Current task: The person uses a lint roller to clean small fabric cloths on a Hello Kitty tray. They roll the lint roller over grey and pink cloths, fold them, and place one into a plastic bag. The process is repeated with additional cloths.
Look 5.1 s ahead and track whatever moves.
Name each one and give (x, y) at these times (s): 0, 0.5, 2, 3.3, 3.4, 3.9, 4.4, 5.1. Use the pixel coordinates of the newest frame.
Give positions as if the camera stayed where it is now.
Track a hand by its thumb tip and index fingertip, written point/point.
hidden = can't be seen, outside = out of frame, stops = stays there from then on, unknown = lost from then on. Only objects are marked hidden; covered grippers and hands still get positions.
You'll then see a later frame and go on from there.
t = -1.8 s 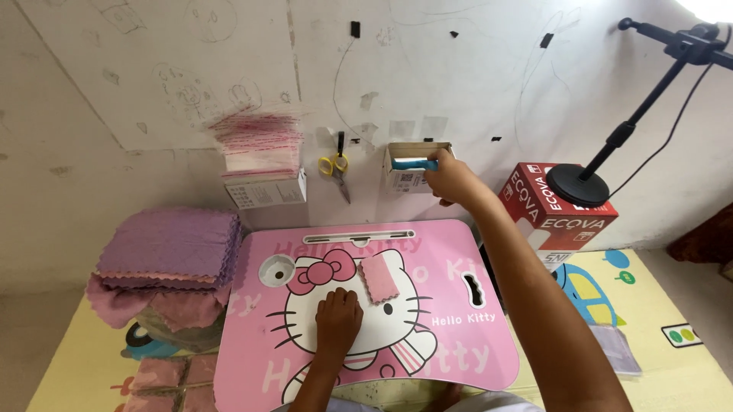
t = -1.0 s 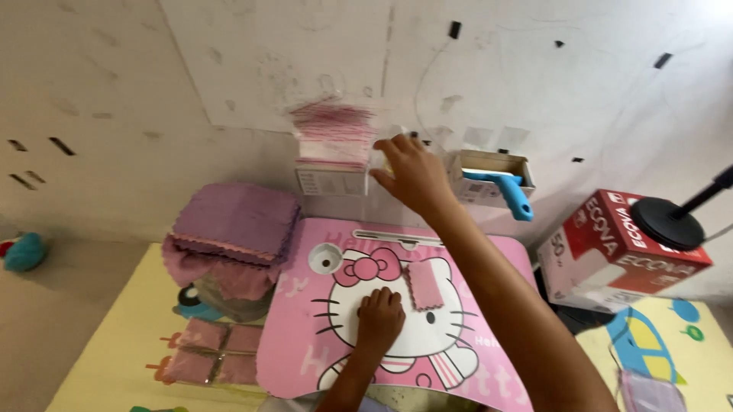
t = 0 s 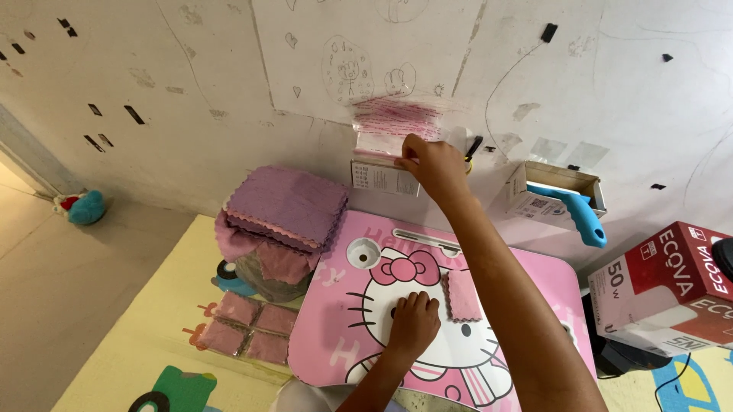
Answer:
folded pink cloth: (463, 295) (463, 295) (463, 295) (461, 302) (459, 301) (468, 307) (484, 324) (472, 331)
clear plastic bag: (384, 147) (383, 145) (442, 293) (433, 306) (432, 307) (436, 313) (438, 316) (446, 311)
left hand: (433, 311)/(431, 309) (432, 311)/(431, 309) (392, 279)/(424, 284) (430, 305)/(428, 307) (431, 305)/(428, 308) (429, 302)/(432, 300) (432, 306)/(432, 306) (436, 303)/(441, 305)
right hand: (396, 160)/(412, 157) (403, 151)/(405, 148) (471, 297)/(466, 288) (474, 301)/(462, 294) (474, 306)/(451, 296) (475, 312)/(474, 293) (486, 332)/(490, 312) (469, 334)/(467, 329)

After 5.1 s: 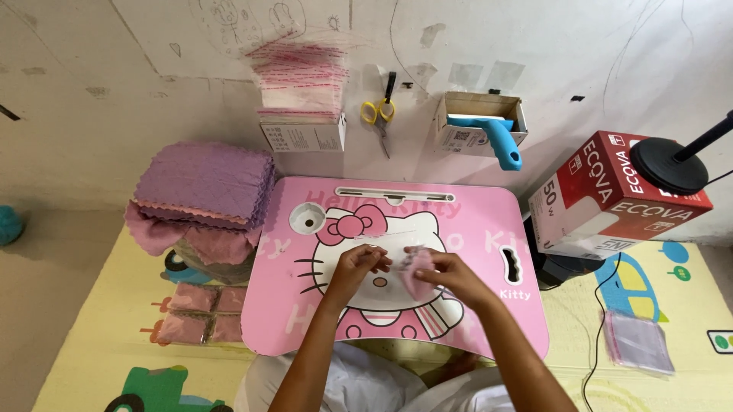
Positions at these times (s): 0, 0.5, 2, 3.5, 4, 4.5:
folded pink cloth: (418, 272) (408, 274) (406, 232) (407, 252) (411, 259) (413, 264)
clear plastic bag: (391, 259) (394, 258) (403, 269) (397, 259) (402, 262) (404, 266)
left hand: (380, 253)/(387, 254) (385, 255)/(387, 256) (395, 261)/(393, 260) (383, 250)/(384, 254) (390, 253)/(390, 253) (392, 252)/(391, 252)
right hand: (412, 276)/(410, 272) (403, 283)/(403, 278) (404, 236)/(413, 229) (398, 254)/(408, 246) stops

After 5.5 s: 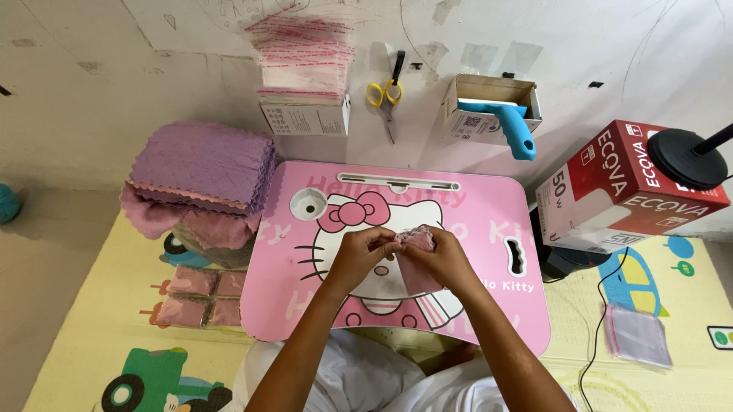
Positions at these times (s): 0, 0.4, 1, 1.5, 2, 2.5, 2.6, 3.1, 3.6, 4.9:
folded pink cloth: (417, 261) (416, 261) (413, 260) (412, 269) (403, 278) (398, 282) (396, 285) (403, 275) (402, 249) (419, 261)
clear plastic bag: (409, 261) (409, 261) (410, 260) (410, 267) (402, 275) (398, 281) (396, 284) (403, 271) (402, 239) (420, 251)
left hand: (399, 246)/(399, 242) (395, 243)/(397, 242) (399, 248)/(397, 242) (408, 253)/(404, 243) (412, 254)/(411, 244) (413, 252)/(414, 248) (417, 254)/(418, 249) (404, 261)/(401, 244) (390, 234)/(383, 233) (403, 249)/(406, 234)
right hand: (399, 251)/(405, 246) (406, 253)/(408, 251) (419, 255)/(413, 252) (414, 262)/(406, 254) (407, 273)/(401, 258) (403, 281)/(402, 262) (402, 281)/(402, 262) (416, 264)/(408, 242) (451, 223)/(452, 206) (444, 249)/(438, 229)

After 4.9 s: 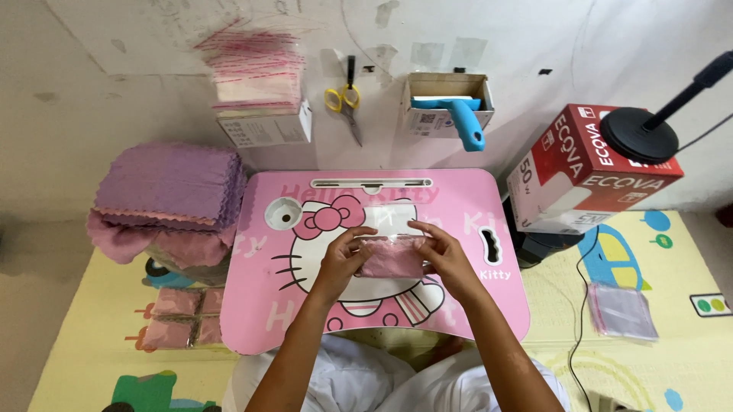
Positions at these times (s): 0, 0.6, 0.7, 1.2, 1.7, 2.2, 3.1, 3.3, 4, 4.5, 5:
folded pink cloth: (392, 257) (398, 268) (400, 267) (400, 255) (404, 246) (409, 242) (392, 256) (373, 262) (185, 329) (166, 332) (166, 332)
clear plastic bag: (392, 247) (398, 266) (400, 265) (402, 254) (404, 246) (409, 242) (392, 256) (373, 262) (185, 329) (166, 332) (166, 332)
left hand: (375, 247)/(377, 232) (378, 257)/(377, 260) (372, 260)/(374, 264) (382, 262)/(376, 245) (387, 257)/(381, 222) (399, 251)/(396, 242) (378, 267)/(369, 257) (357, 270)/(352, 263) (163, 343)/(158, 341) (217, 302)/(203, 300) (160, 273)/(153, 268)
right hand: (415, 243)/(409, 224) (421, 259)/(421, 261) (423, 260)/(424, 261) (445, 235)/(425, 222) (421, 258)/(427, 229) (432, 253)/(435, 233) (404, 273)/(409, 258) (387, 284)/(391, 269) (383, 277)/(389, 265) (371, 281)/(376, 269) (373, 278)/(378, 268)

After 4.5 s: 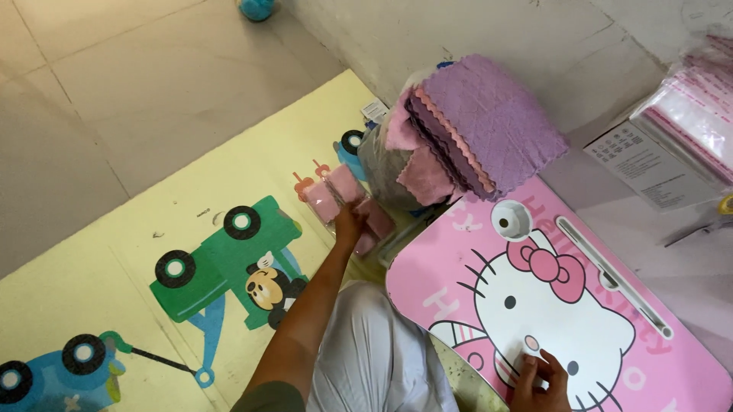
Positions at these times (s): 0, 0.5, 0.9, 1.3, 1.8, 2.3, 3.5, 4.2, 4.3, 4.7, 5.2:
blue-handled lint roller: outside outside outside outside outside outside outside outside outside outside (667, 390)
grey cloth: hidden hidden hidden hidden hidden (682, 339) (578, 360) stops
left hand: (366, 212)/(357, 198) (403, 182)/(398, 171) (483, 172)/(498, 176) (482, 167)/(494, 172) (581, 61)/(572, 62) (692, 324)/(665, 321) (563, 333)/(586, 313) (533, 346)/(567, 316) (534, 348)/(567, 316) (532, 351)/(568, 322) (539, 361)/(563, 319)
right hand: (532, 359)/(543, 353) (532, 356)/(542, 351) (529, 358)/(538, 352) (527, 357)/(534, 349) (527, 358)/(531, 349) (574, 385)/(566, 345) (662, 365)/(673, 364) outside outside outside outside

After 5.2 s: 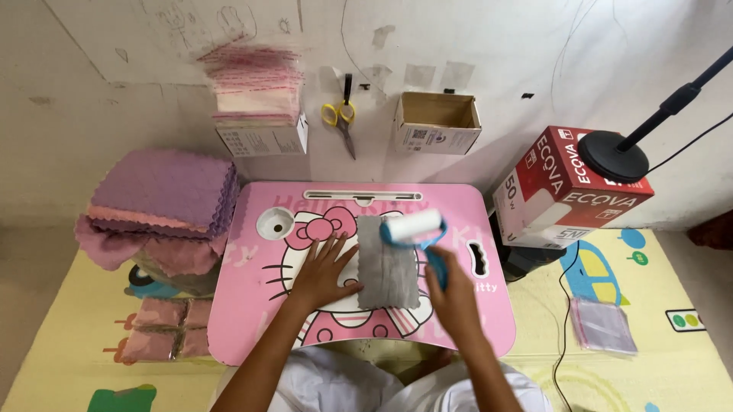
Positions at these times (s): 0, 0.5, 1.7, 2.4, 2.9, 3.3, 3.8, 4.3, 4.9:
blue-handled lint roller: (415, 231) (410, 292) (392, 243) (406, 285) (393, 221) (402, 254) (394, 291) (366, 218) (399, 291)
left hand: (365, 286)/(358, 246) (356, 273)/(353, 242) (355, 271)/(349, 242) (356, 272)/(349, 240) (355, 272)/(348, 240) (355, 272)/(348, 239) (353, 269)/(348, 239) (345, 262)/(342, 238) (343, 261)/(338, 235)
right hand: (424, 269)/(428, 248) (421, 334)/(421, 309) (398, 273)/(398, 254) (415, 325)/(416, 302) (397, 245)/(397, 231) (406, 288)/(409, 268) (402, 333)/(403, 310) (373, 241)/(372, 228) (409, 333)/(411, 311)

